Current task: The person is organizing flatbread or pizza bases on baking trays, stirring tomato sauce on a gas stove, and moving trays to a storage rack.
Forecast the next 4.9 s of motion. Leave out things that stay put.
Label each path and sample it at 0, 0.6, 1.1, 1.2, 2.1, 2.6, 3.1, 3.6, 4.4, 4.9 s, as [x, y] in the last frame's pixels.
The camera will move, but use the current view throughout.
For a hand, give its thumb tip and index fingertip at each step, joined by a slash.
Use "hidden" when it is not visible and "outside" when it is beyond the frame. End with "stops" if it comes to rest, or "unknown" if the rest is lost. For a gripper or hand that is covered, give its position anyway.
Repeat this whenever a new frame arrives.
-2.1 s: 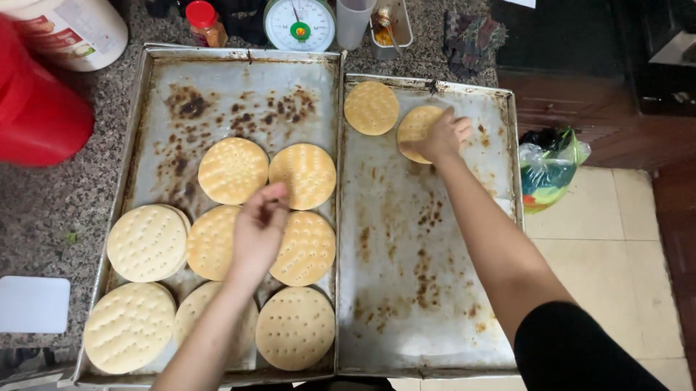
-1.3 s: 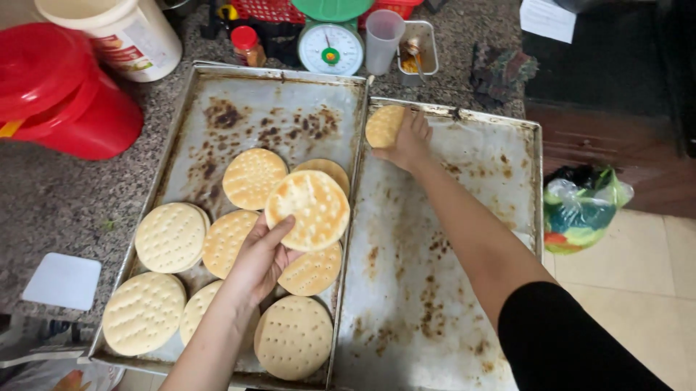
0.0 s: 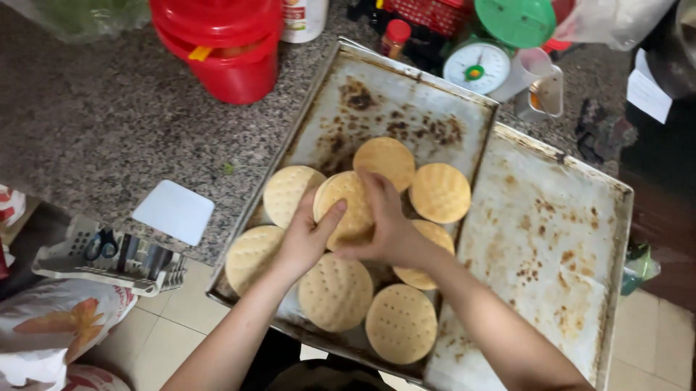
round golden flatbread: [347, 209] [337, 121] [324, 150] [321, 149] [308, 88] stops
left hand: [343, 205]/[341, 187] [310, 219]/[289, 171] [317, 220]/[295, 171] [317, 219]/[294, 172] outside outside outside outside outside unknown
right hand: [346, 245]/[366, 168] [352, 105]/[355, 95] [336, 139]/[338, 133] [335, 139]/[336, 124] [111, 368]/[97, 369] outside outside outside outside outside

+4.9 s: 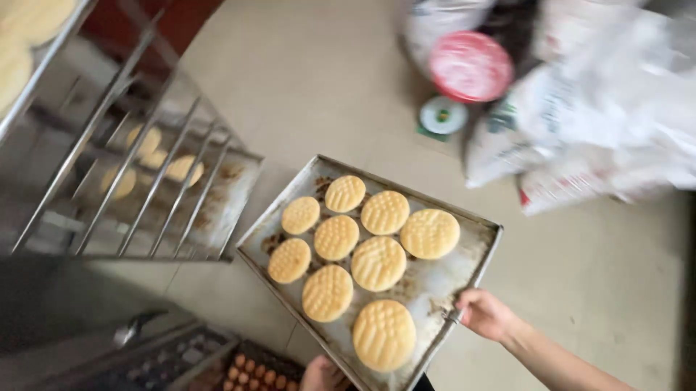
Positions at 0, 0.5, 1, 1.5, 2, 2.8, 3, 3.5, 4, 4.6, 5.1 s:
metal baking tray: [364, 272] outside outside outside outside stops
round golden flatbread: [384, 335] outside outside outside outside outside outside outside outside hidden hidden
round golden flatbread: [430, 234] outside outside outside outside outside outside outside outside outside outside
round golden flatbread: [327, 293] [571, 381] outside outside outside stops
round golden flatbread: [378, 263] outside outside outside outside stops
round golden flatbread: [385, 213] outside outside outside outside stops
round golden flatbread: [336, 237] [645, 366] outside outside outside stops
right hand: [456, 303]/[458, 300] outside outside outside outside outside outside outside outside outside outside

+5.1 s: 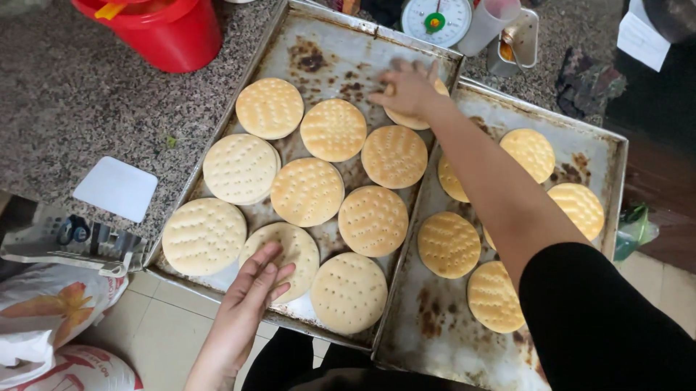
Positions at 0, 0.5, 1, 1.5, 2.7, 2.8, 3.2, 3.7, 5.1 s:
round golden flatbread: [414, 101] [409, 85] stops
round golden flatbread: [448, 244] [448, 244] [448, 244] [447, 223] [439, 266] [442, 267] [442, 268] [436, 269] [429, 268]
round golden flatbread: [499, 295] [499, 295] [500, 273] [488, 266] [488, 278] stops
round golden flatbread: [513, 221] [513, 221] [513, 221] [513, 221] [513, 221] [499, 209] [489, 207] [497, 221] [497, 221]
left hand: [269, 269]/[275, 246] [299, 277]/[306, 256] [443, 260]/[436, 221] [445, 262]/[447, 189] [425, 249]/[438, 244] [421, 247]/[442, 244] [416, 249]/[442, 244] [402, 249]/[432, 244] [383, 248]/[419, 236]
right hand: [372, 100]/[384, 70] [402, 80]/[406, 65] [470, 277]/[514, 246] [453, 284]/[507, 245] [462, 247]/[512, 213] [463, 230]/[513, 194] [458, 224]/[500, 174] [425, 189]/[453, 130] [434, 187]/[453, 133]

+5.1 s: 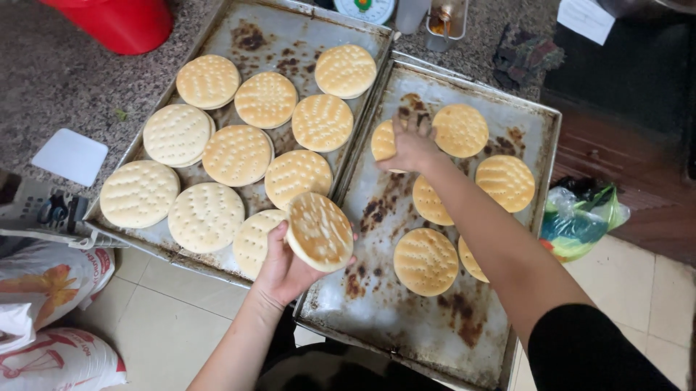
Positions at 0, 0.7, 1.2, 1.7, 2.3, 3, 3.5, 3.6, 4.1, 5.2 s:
round golden flatbread: [320, 231] [82, 215] [3, 227] [202, 59] [292, 52] [257, 74] stops
round golden flatbread: [425, 262] [425, 262] [425, 262] [425, 262] [425, 262] [430, 289] [421, 290] [421, 288] [426, 289] [250, 135]
white plastic dough scraper: [70, 156] [70, 156] [72, 146] [343, 140] [450, 296] [436, 328] [410, 316] [422, 327] [394, 297] [394, 228]
left hand: [281, 215]/[334, 208] [39, 216]/[70, 200] outside [175, 62]/[187, 57] [268, 56]/[265, 50] [416, 274]/[414, 246] [422, 267]/[411, 253] [420, 266]/[412, 255] [418, 265]/[409, 252] [231, 96]/[279, 110]
right hand: [378, 166]/[397, 111] [128, 164]/[125, 141] [81, 167]/[98, 129] [344, 169]/[368, 154] [445, 319]/[469, 315] [450, 344]/[457, 343] [433, 328]/[433, 319] [436, 339]/[437, 327] [400, 312]/[408, 299] [399, 262]/[406, 243]

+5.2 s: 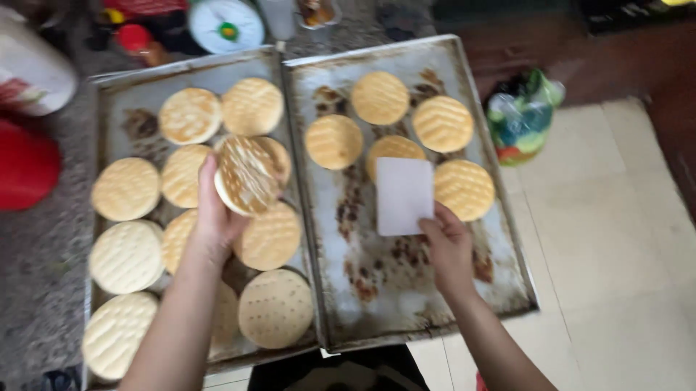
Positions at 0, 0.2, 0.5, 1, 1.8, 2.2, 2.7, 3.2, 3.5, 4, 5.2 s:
round golden flatbread: [252, 106] [252, 106] [252, 106] [252, 106] [273, 78] [277, 75] [270, 101] stops
round golden flatbread: [246, 176] [190, 124] [202, 89] [209, 79] [209, 103] stops
round golden flatbread: [463, 190] [463, 190] [463, 190] [463, 190] [463, 190] [463, 190] [463, 190] [485, 183] [471, 160] [214, 103] [184, 93]
white plastic dough scraper: [405, 195] [401, 183] [390, 188] [367, 183] [384, 193] [392, 200] [480, 230] [487, 213] [465, 205] [421, 168] [369, 154]
left hand: [209, 151]/[254, 144] [213, 116]/[177, 94] [237, 118]/[209, 61] [248, 112]/[222, 55] [311, 92]/[295, 45] [310, 93]/[299, 51] [343, 96]/[328, 58] [477, 197]/[469, 162] [491, 183]/[451, 140] [235, 100]/[179, 85] [186, 95]/[153, 72]
right hand: [423, 222]/[420, 204] [417, 211]/[417, 192] [403, 214]/[409, 196] [378, 209]/[383, 195] [394, 218]/[400, 202] [403, 223]/[408, 209] [484, 254]/[488, 249] [492, 221]/[502, 206] [473, 207]/[483, 188] [436, 197]/[447, 175] [380, 178]/[393, 160]

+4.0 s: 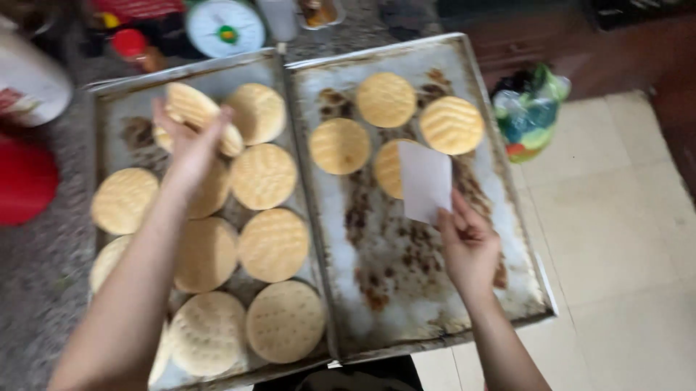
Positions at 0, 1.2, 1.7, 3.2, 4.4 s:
round golden flatbread: [203, 118] [170, 105] [137, 129] [137, 129] hidden
round golden flatbread: [401, 168] [401, 168] [401, 168] [138, 128] [171, 121]
white plastic dough scraper: [425, 184] [370, 170] [421, 192] [399, 177] [386, 174]
left hand: [226, 116]/[166, 101] [175, 107]/[139, 83] [206, 114]/[186, 84] [133, 144]/[130, 109] [199, 151]/[161, 86]
right hand: [442, 214]/[453, 191] [382, 195]/[395, 176] [432, 218]/[438, 207] [413, 207]/[425, 184] [399, 203]/[413, 184]

